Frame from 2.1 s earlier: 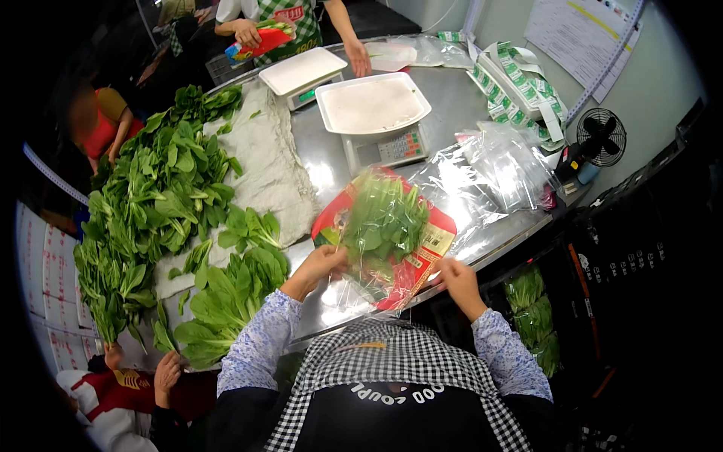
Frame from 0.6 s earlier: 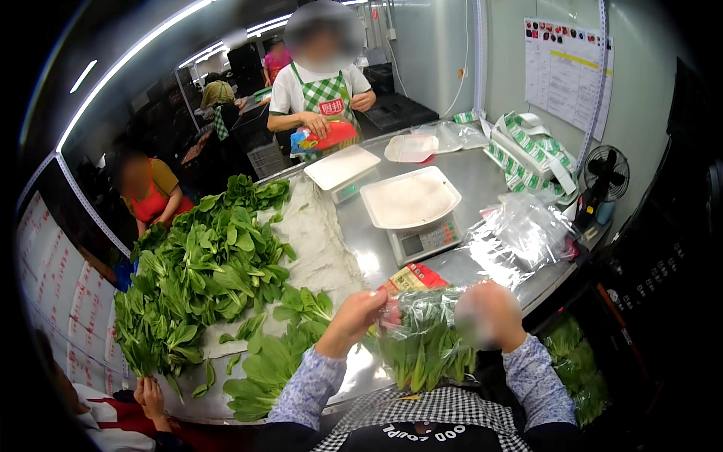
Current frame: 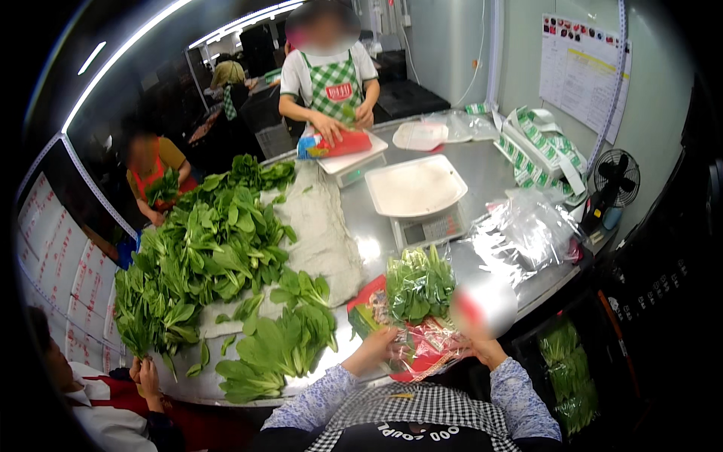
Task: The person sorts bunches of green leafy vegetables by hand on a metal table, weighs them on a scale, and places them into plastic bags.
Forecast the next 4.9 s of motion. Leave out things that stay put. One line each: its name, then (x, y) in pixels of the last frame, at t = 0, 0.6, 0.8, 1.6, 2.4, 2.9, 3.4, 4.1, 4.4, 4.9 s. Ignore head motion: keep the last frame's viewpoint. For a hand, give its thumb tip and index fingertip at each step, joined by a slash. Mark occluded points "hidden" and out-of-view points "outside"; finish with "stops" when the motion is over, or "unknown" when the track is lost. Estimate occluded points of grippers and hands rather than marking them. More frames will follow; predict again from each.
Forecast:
left hand: (398, 330)/(402, 332) (393, 375)/(396, 380) (395, 377)/(399, 383) (396, 378)/(403, 380) (393, 380)/(398, 382) (377, 358)/(393, 338) (392, 322)/(400, 310) (389, 283)/(377, 272) (396, 286)/(414, 266) (388, 288)/(397, 262)
right hand: (462, 330)/(461, 332) (486, 362)/(491, 361) (423, 383)/(424, 378) (461, 403)/(464, 402) (494, 429)/(499, 426) (489, 335)/(474, 317) (461, 308)/(453, 315) (441, 274)/(453, 279) (442, 269)/(456, 254) (417, 275)/(416, 256)

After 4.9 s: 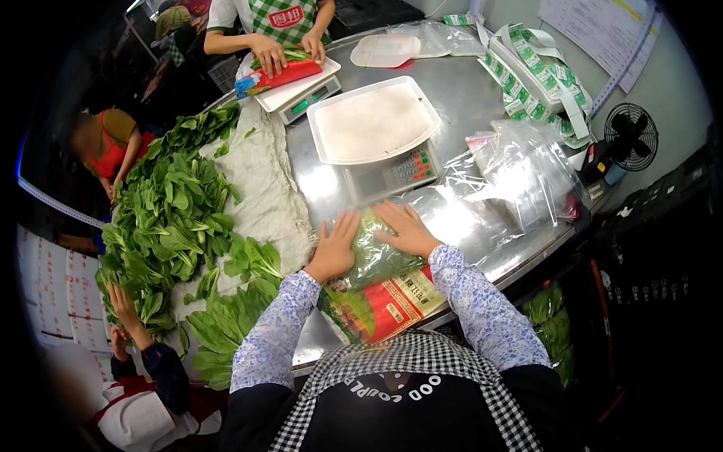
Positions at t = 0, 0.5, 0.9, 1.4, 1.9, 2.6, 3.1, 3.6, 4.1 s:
clear plastic bag of leafy greens: (376, 249) (383, 236) (473, 244) (526, 329) (520, 336) hidden hidden hidden hidden
bunch of green leafy vegetables: (229, 328) (229, 328) (229, 328) (229, 328) (229, 328) (229, 328) (235, 328) (223, 326) (286, 339)
red printed packaging sheet: (378, 294) (378, 294) (378, 294) (378, 294) (377, 288) (376, 271) stops
left hand: (346, 249)/(354, 216) (377, 262)/(382, 232) (423, 240)/(425, 224) (482, 276)/(481, 257) (375, 325)/(379, 293) (237, 385)/(240, 381) (230, 348)/(227, 350) (219, 336)/(219, 328) (285, 368)/(262, 343)
right hand: (377, 236)/(377, 208) (389, 202)/(385, 190) (512, 267)/(499, 237) (538, 343)/(530, 340) (511, 310)/(511, 313) (305, 323)/(310, 318) (265, 334)/(273, 306) (244, 340)/(241, 313) (313, 359)/(302, 326)

